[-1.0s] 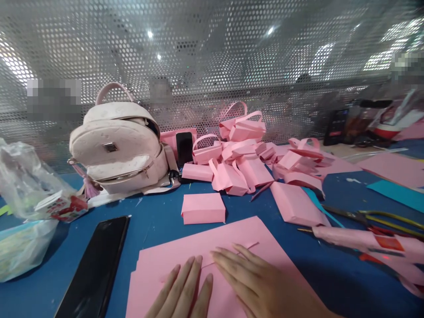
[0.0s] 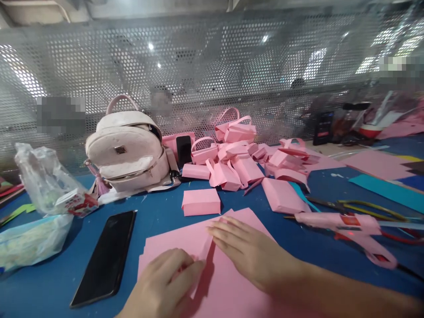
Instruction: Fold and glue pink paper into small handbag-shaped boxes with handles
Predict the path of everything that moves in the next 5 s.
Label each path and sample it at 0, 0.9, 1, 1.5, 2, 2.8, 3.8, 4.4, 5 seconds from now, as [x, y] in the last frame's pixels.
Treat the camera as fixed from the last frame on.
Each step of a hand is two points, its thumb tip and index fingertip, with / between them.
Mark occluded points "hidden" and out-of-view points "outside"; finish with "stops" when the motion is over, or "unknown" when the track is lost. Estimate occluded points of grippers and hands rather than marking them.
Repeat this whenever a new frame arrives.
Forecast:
pink paper sheet: [229, 283] [217, 272] [217, 272] [214, 268] [215, 270] [225, 287] [238, 313] outside outside
left hand: [188, 271]/[204, 262] [187, 246]/[193, 241] [186, 247]/[195, 240] [181, 256]/[206, 244] [191, 271]/[203, 251] [170, 254]/[194, 243] [213, 275]/[185, 290] [221, 281]/[189, 292] [219, 302]/[176, 311]
right hand: [234, 250]/[207, 238] [224, 258]/[204, 234] [225, 261]/[204, 235] [224, 264]/[201, 239] [226, 261]/[204, 240] [222, 240]/[215, 229] [236, 258]/[233, 263] [231, 267]/[225, 274] [229, 270]/[227, 282]

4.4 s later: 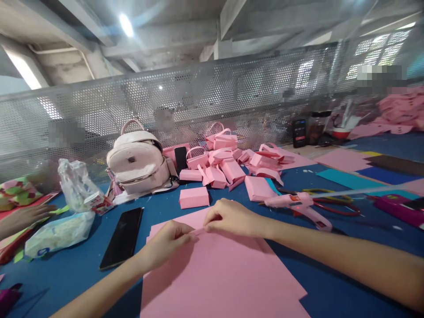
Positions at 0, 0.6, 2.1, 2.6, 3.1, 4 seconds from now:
pink paper sheet: [215, 263] [216, 266] [218, 266] [218, 270] [213, 265] [202, 245]
left hand: [200, 233]/[179, 240] [197, 241]/[171, 250] [190, 245]/[175, 263] [185, 247]/[187, 229] [189, 232]/[193, 236] [182, 235]/[190, 232]
right hand: [208, 227]/[205, 234] [207, 229]/[206, 238] [207, 226]/[209, 233] [204, 223]/[201, 231] [196, 226]/[200, 232] [214, 227]/[207, 230]

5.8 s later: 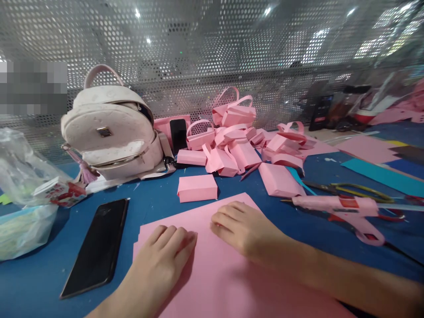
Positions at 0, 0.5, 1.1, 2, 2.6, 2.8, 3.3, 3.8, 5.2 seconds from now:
pink paper sheet: [222, 272] [224, 271] [234, 278] [258, 314] [285, 308] [285, 316] [246, 293] [257, 294] [292, 310]
left hand: [186, 243]/[196, 236] [183, 253]/[197, 240] [184, 248]/[180, 258] [216, 248]/[184, 266] [197, 269]/[160, 288] [184, 287]/[152, 307] [151, 252]/[159, 230] [159, 255]/[164, 252] [198, 247]/[187, 266]
right hand: [219, 226]/[212, 229] [243, 226]/[226, 218] [264, 216]/[255, 221] [217, 212]/[208, 205] [232, 193]/[231, 187] [234, 197]/[233, 192] [252, 202]/[252, 196] [267, 195]/[260, 190] [223, 196]/[223, 206]

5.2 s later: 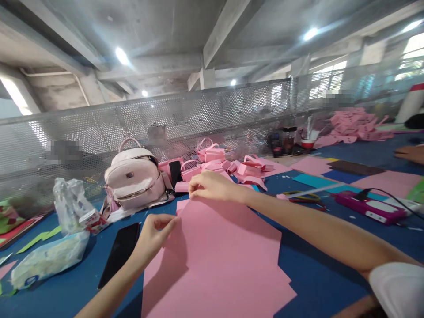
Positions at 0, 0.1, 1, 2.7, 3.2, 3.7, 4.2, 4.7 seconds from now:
pink paper sheet: [225, 240] [225, 242] [216, 237] [157, 208] [197, 241] [204, 249] [204, 213] [187, 215]
left hand: [182, 215]/[179, 234] [177, 223]/[175, 242] [177, 202]/[186, 208] [132, 171]/[132, 171] [154, 192]/[158, 190] [183, 190]/[164, 202] [167, 188]/[150, 200] [147, 182]/[148, 189]
right hand: [193, 194]/[193, 199] [195, 193]/[195, 197] [197, 180]/[195, 186] [190, 161]/[194, 164] [185, 158]/[189, 165] [173, 187]/[181, 187] [198, 154]/[204, 158] [196, 156]/[202, 159]

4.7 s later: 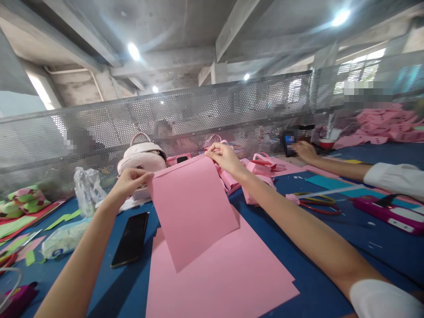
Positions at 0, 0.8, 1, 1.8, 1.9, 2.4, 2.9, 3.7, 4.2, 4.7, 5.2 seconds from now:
pink paper sheet: [192, 208] [187, 208] [186, 208] [199, 212] [201, 212] [198, 218] [198, 209] [198, 213] [198, 208] [191, 226] [189, 223]
left hand: [156, 174]/[156, 181] [149, 174]/[148, 182] [148, 173]/[147, 182] [164, 169]/[167, 167] [175, 174]/[178, 173] [183, 180]/[183, 191] [166, 179]/[157, 191] [165, 173]/[168, 170] [163, 172]/[166, 175] [179, 184]/[171, 197] [175, 182]/[172, 192]
right hand: [203, 152]/[210, 155] [201, 155]/[206, 158] [200, 156]/[206, 159] [193, 166]/[199, 167] [191, 169]/[196, 171] [188, 177]/[188, 179] [199, 163]/[200, 165] [194, 168]/[195, 170] [200, 163]/[201, 164] [192, 173]/[193, 175] [187, 171]/[187, 175]

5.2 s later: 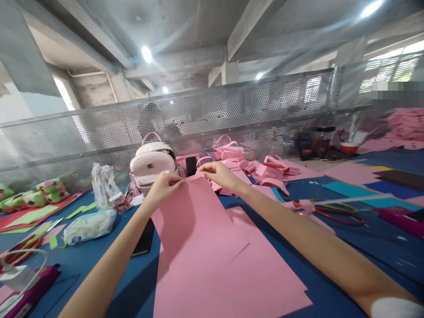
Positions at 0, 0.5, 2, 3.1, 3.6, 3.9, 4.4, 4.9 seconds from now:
pink paper sheet: [197, 223] [200, 217] [220, 249] [243, 248] [241, 256] [238, 256] [228, 240] [228, 237]
left hand: [185, 181]/[181, 192] [172, 187]/[170, 197] [186, 212]/[194, 198] [208, 233]/[203, 233] [202, 217]/[191, 224] [199, 215]/[193, 224] [195, 218]/[191, 231] [196, 216]/[192, 228]
right hand: [197, 171]/[196, 176] [205, 172]/[211, 176] [199, 193]/[196, 198] [205, 208]/[210, 210] [194, 217]/[203, 219] [194, 215]/[205, 220] [197, 222]/[202, 227] [196, 221]/[204, 225]

